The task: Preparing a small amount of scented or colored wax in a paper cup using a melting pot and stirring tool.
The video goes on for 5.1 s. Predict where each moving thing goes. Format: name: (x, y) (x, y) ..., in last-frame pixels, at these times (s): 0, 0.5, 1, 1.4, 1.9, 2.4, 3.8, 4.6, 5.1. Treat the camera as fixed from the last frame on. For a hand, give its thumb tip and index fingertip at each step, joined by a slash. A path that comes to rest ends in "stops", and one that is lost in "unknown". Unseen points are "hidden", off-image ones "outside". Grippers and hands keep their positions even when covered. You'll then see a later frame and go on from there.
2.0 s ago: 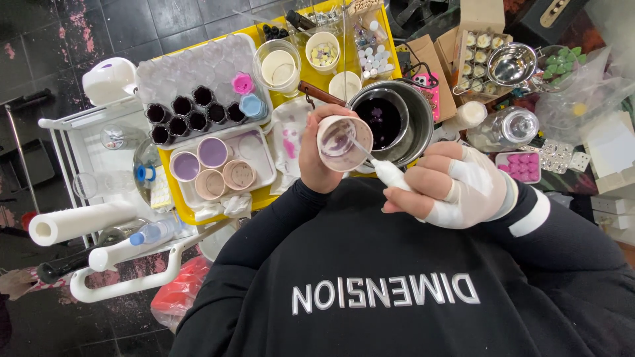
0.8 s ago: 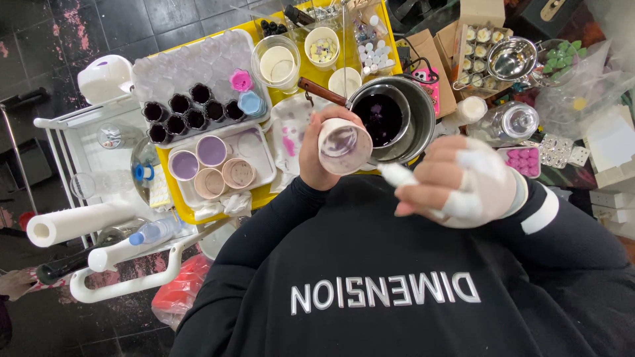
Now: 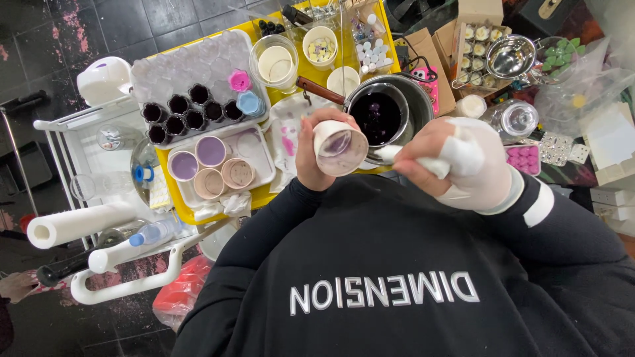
wax-stained paper cup: (339, 148) (339, 147) (338, 141) (339, 145) (340, 143) (338, 139) (342, 159) (346, 156) (352, 159)
white-handled metal stirring tool: (390, 154) (390, 154) (360, 189) (362, 188) (388, 155) (378, 177) (398, 178) (407, 170) (416, 151)
left hand: (299, 119)/(342, 120) (301, 117)/(343, 120) (301, 111)/(339, 113) (306, 112)/(344, 118) (307, 107)/(346, 117) (308, 106)/(343, 113) (318, 132)/(343, 135) (320, 128)/(346, 131) (331, 129)/(357, 136)
right hand: (396, 165)/(406, 158) (393, 177)/(404, 161) (391, 222)/(372, 214) (398, 220)/(378, 211) (390, 189)/(400, 172) (381, 209)/(386, 192) (404, 206)/(413, 192) (416, 192)/(426, 179) (431, 158)/(439, 151)

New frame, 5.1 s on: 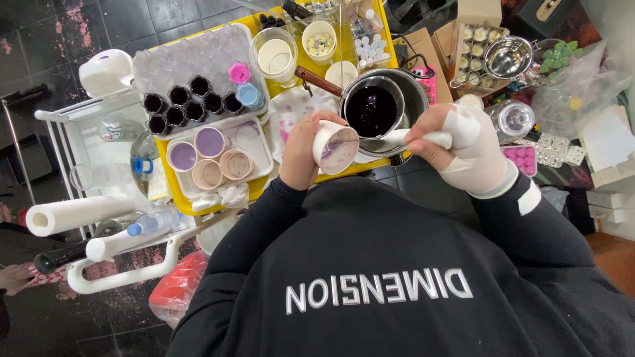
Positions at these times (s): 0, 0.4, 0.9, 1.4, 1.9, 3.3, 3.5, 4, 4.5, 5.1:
wax-stained paper cup: (334, 147) (336, 144) (335, 137) (336, 140) (332, 130) (311, 139) (311, 142) (308, 144) (304, 145) (310, 148)
white-handled metal stirring tool: (393, 138) (389, 139) (413, 137) (400, 134) (393, 153) (422, 106) (423, 107) (416, 104) (419, 101) (422, 98)
left hand: (314, 116)/(340, 124) (311, 113)/(340, 117) (300, 104)/(341, 110) (303, 106)/(341, 112) (300, 104)/(332, 108) (278, 125)/(306, 114) (278, 127)/(311, 117) (273, 129)/(305, 119) (262, 133)/(302, 120) (271, 133)/(308, 124)
right hand: (408, 145)/(415, 138) (414, 130)/(414, 129) (444, 143)/(449, 143) (418, 145)/(427, 140) (403, 169)/(416, 158) (427, 107)/(437, 106) (430, 99)/(434, 99) (424, 89)/(429, 89) (427, 88)/(432, 88) (429, 86)/(433, 85)

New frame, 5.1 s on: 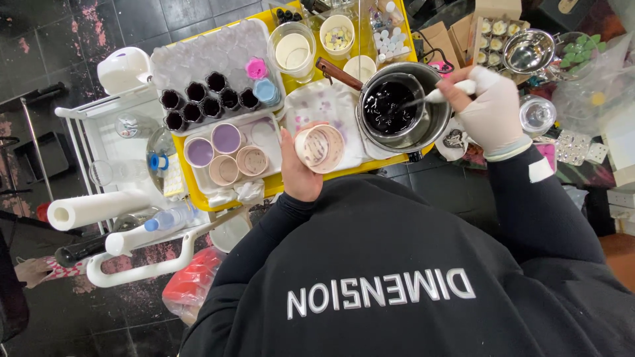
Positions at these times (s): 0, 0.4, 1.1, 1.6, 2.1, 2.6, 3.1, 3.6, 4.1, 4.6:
wax-stained paper cup: (319, 148) (323, 149) (326, 143) (344, 115) (363, 123) (356, 125) (355, 124) (355, 121) (359, 123) (355, 126)
white-handled metal stirring tool: (434, 96) (434, 104) (446, 102) (472, 92) (409, 150) (406, 162) (405, 151) (402, 163) (404, 143) (409, 145)
left hand: (281, 132)/(317, 123) (286, 130)/(323, 124) (292, 126)/(324, 118) (315, 107)/(333, 95) (329, 90)/(372, 91) (320, 92)/(362, 95) (315, 97)/(354, 96) (314, 104)/(349, 96) (321, 103)/(353, 102) (321, 104)/(350, 109)
right hand: (441, 84)/(445, 83) (444, 98)/(449, 94) (452, 112)/(465, 107) (509, 78)/(510, 84) (409, 185)/(417, 171) (406, 192)/(420, 182) (405, 188)/(419, 173) (402, 191)/(415, 184) (409, 179)/(416, 165) (416, 167)/(429, 155)

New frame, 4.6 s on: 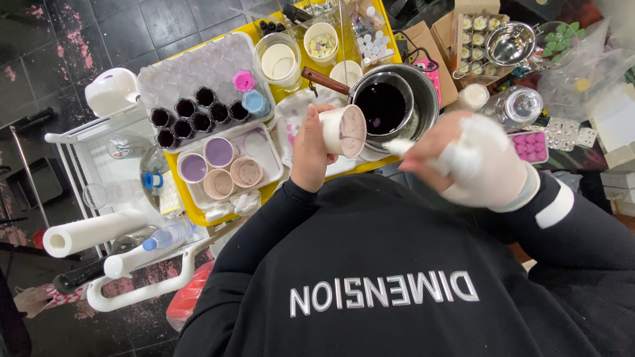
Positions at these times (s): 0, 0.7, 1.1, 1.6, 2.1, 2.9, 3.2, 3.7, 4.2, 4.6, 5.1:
wax-stained paper cup: (342, 131) (342, 133) (339, 130) (335, 126) (330, 130) (325, 127) (323, 128) (323, 125) (321, 133) stops
white-handled metal stirring tool: (394, 146) (396, 143) (398, 140) (385, 144) (390, 150) (365, 154) (371, 168) (377, 164) (374, 165) (370, 154) (365, 175)
left hand: (306, 111)/(336, 114) (309, 112)/(334, 116) (305, 113)/(332, 105) (294, 120)/(318, 101) (289, 125)/(315, 105) (277, 117)/(314, 100) (276, 117)/(310, 101) (274, 121)/(308, 101) (276, 116)/(312, 101) (280, 116)/(314, 102) (283, 115)/(317, 104)
right hand: (403, 167)/(414, 155) (408, 158)/(420, 148) (412, 156)/(422, 152) (389, 160)/(399, 161) (393, 175)/(401, 171) (373, 182)/(383, 180) (375, 200)/(388, 190) (378, 193)/(387, 180) (384, 198)/(389, 188) (374, 185)/(383, 177) (373, 206)/(380, 194)

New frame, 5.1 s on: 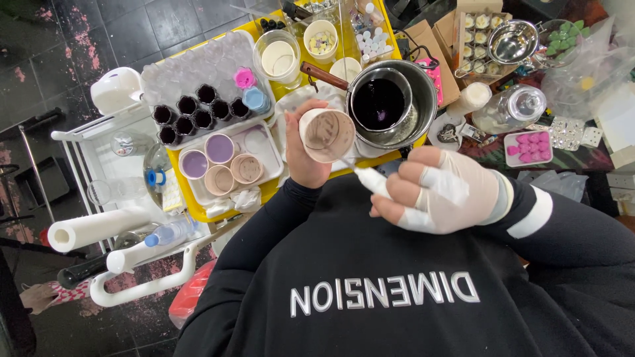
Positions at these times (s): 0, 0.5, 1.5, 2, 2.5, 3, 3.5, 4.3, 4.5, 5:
wax-stained paper cup: (326, 135) (327, 139) (329, 141) (327, 137) (328, 136) (327, 137) (344, 149) (333, 142) (335, 139) (333, 134)
white-handled metal stirring tool: (365, 176) (382, 158) (387, 151) (378, 166) (386, 144) (378, 161) (384, 139) (404, 132) (399, 139) (386, 151)
left hand: (285, 116)/(318, 105) (285, 118)/(321, 108) (288, 119)/(323, 110) (287, 118)/(319, 108) (287, 118)/(319, 107) (285, 119)/(317, 108) (322, 115)/(346, 130) (305, 111)/(334, 117) (301, 109)/(337, 110) (292, 106)/(332, 102)
right hand: (373, 206)/(380, 195) (383, 189)/(397, 180) (391, 180)/(400, 169) (385, 195)/(391, 184) (392, 169)/(398, 161) (385, 186)/(394, 177) (399, 164)/(404, 149) (434, 131)/(439, 129) (410, 157)/(421, 153) (397, 171)/(404, 163)

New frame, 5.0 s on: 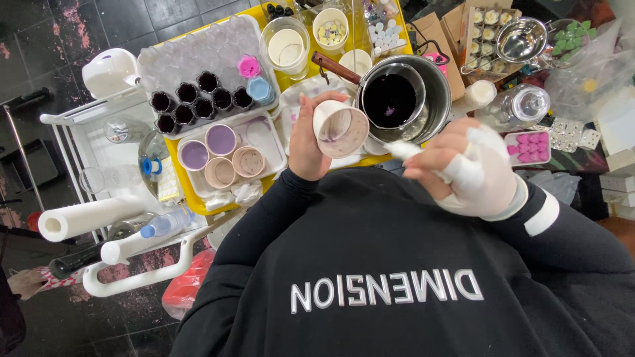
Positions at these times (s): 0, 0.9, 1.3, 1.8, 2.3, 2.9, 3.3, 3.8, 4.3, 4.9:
white-handled metal stirring tool: (396, 149) (400, 136) (387, 151) (390, 141) (389, 149) (388, 151) (384, 157) (381, 155) (385, 139) (382, 156)
left hand: (300, 99)/(340, 96) (297, 100)/(338, 100) (302, 101)/(340, 102) (306, 102)/(344, 106) (304, 102)/(340, 106) (309, 101)/(341, 105) (309, 103)/(343, 107) (309, 104)/(338, 105) (310, 104)/(342, 109) (309, 105)/(342, 110)
right hand: (406, 169)/(415, 162) (406, 157)/(419, 153) (395, 172)/(405, 162) (396, 165)/(406, 153) (396, 177)/(408, 165) (393, 180)/(405, 169) (390, 182)/(398, 172) (382, 186)/(393, 174) (389, 169)/(401, 155) (386, 188)/(395, 175)

